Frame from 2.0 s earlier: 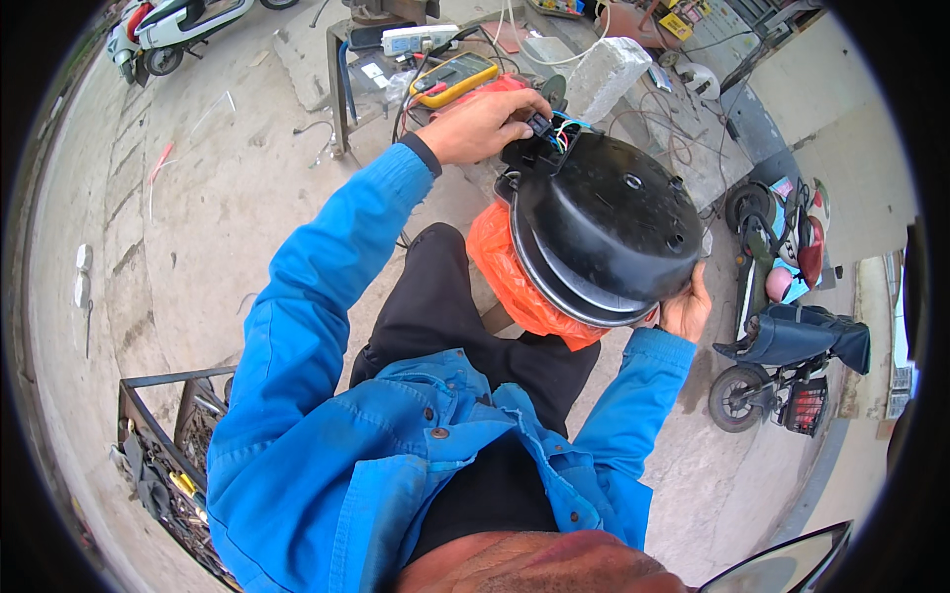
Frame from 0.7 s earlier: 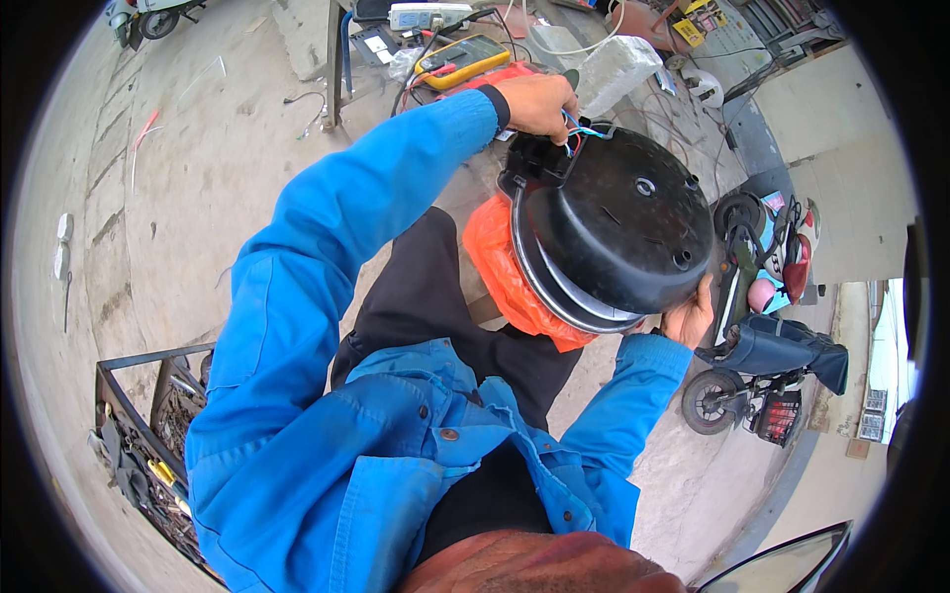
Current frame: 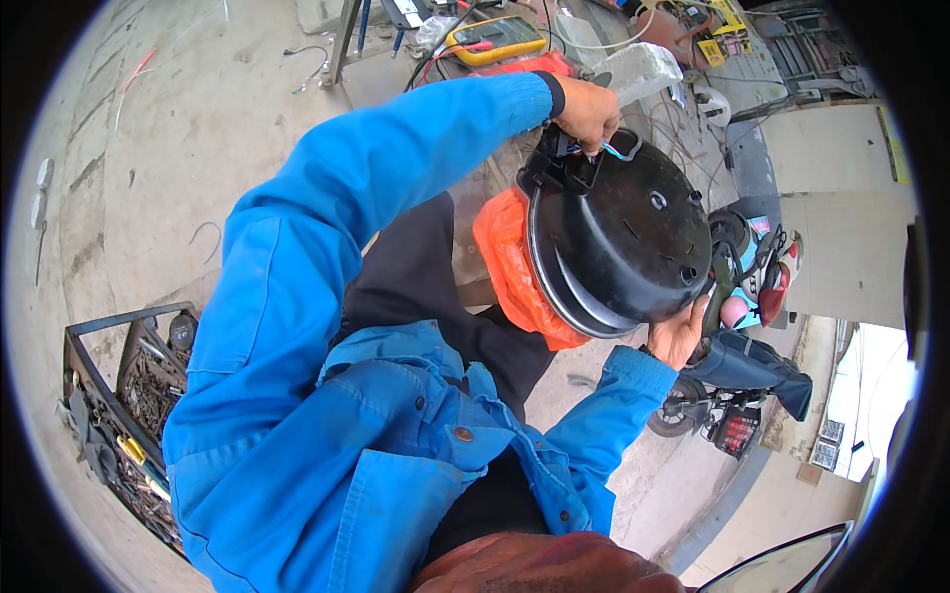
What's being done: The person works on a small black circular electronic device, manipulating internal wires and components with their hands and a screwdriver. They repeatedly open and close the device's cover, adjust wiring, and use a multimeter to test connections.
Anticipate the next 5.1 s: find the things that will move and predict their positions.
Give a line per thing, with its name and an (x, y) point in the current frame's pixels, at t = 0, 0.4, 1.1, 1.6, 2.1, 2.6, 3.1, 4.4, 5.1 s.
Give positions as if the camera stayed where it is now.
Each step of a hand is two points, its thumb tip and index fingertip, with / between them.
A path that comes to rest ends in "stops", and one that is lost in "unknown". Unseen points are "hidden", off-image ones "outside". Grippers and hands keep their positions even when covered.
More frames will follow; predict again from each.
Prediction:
left hand: (586, 156)/(595, 145) (588, 158)/(595, 145) (586, 151)/(599, 133) (572, 151)/(587, 126) (579, 127)/(608, 112) (585, 138)/(604, 124) (579, 146)/(619, 124) (589, 136)/(616, 124) (579, 120)/(598, 101)
right hand: (703, 300)/(693, 274) (691, 296)/(687, 274) (686, 287)/(683, 265) (690, 280)/(685, 259) (719, 268)/(711, 248) (718, 264)/(712, 247) (721, 267)/(714, 247) (736, 273)/(726, 245) (735, 266)/(731, 240)

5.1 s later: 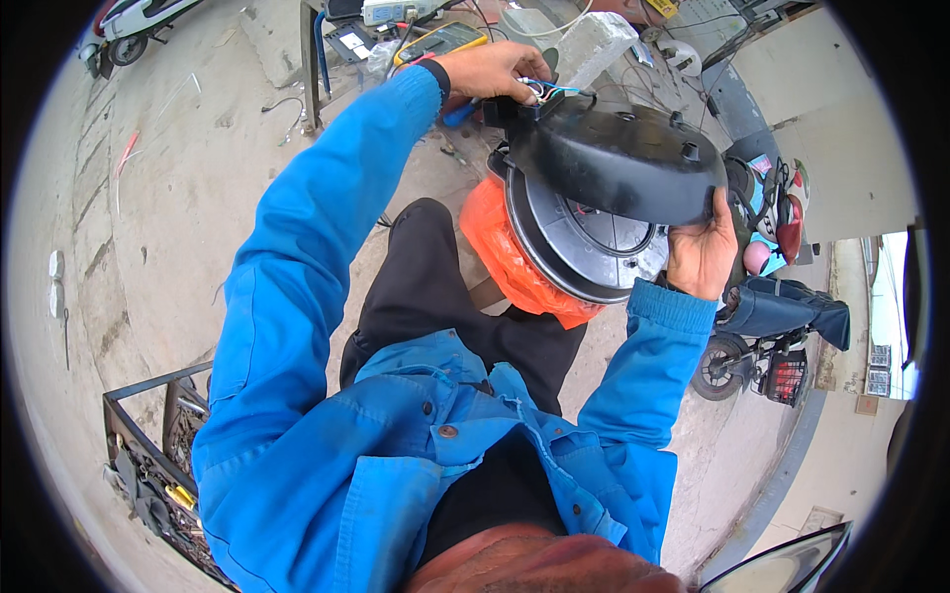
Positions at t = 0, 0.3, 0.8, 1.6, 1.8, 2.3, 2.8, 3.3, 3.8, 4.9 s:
round cooker body in orange bag: (567, 237) (567, 237) (567, 237) (567, 237) (567, 237) (567, 237) (567, 237) (567, 237) (567, 237) (583, 219)
left hand: (530, 99)/(545, 76) (544, 88)/(538, 57) (556, 163)/(594, 115) (551, 151)/(590, 119) (554, 144)/(585, 112) (540, 135)/(552, 98) (529, 148)/(521, 123) (496, 112)/(503, 112) (478, 160)/(494, 145) (532, 170)/(551, 117)
right hand: (722, 194)/(711, 170) (718, 173)/(710, 158) (707, 183)/(700, 169) (695, 239)/(677, 219) (690, 235)/(675, 213) (699, 214)/(689, 195) (696, 201)/(693, 200) (682, 214)/(671, 191) (612, 259)/(611, 231) (653, 249)/(673, 234)

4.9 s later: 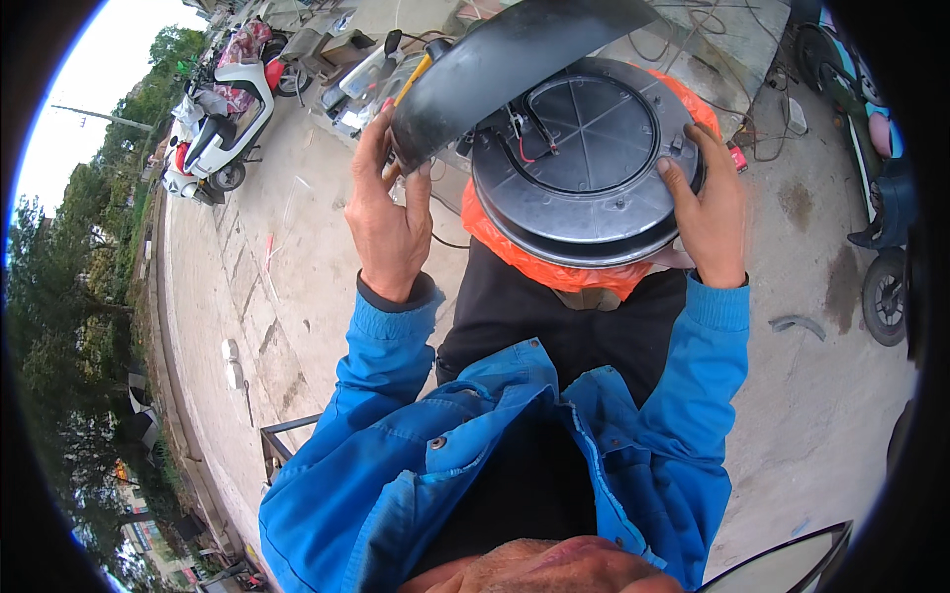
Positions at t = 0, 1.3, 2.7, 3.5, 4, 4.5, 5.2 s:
round cooker body in orange bag: (582, 166) (568, 167) (560, 170) stops
left hand: (421, 162)/(377, 116) (404, 90)/(384, 63) (423, 79)/(389, 66) (524, 105)/(518, 106) (517, 107)/(512, 107) stops
right hand: (671, 157)/(693, 124) (649, 121)/(676, 93) outside outside (550, 12)/(533, 11) (542, 22)/(526, 23) (538, 14)/(526, 17)

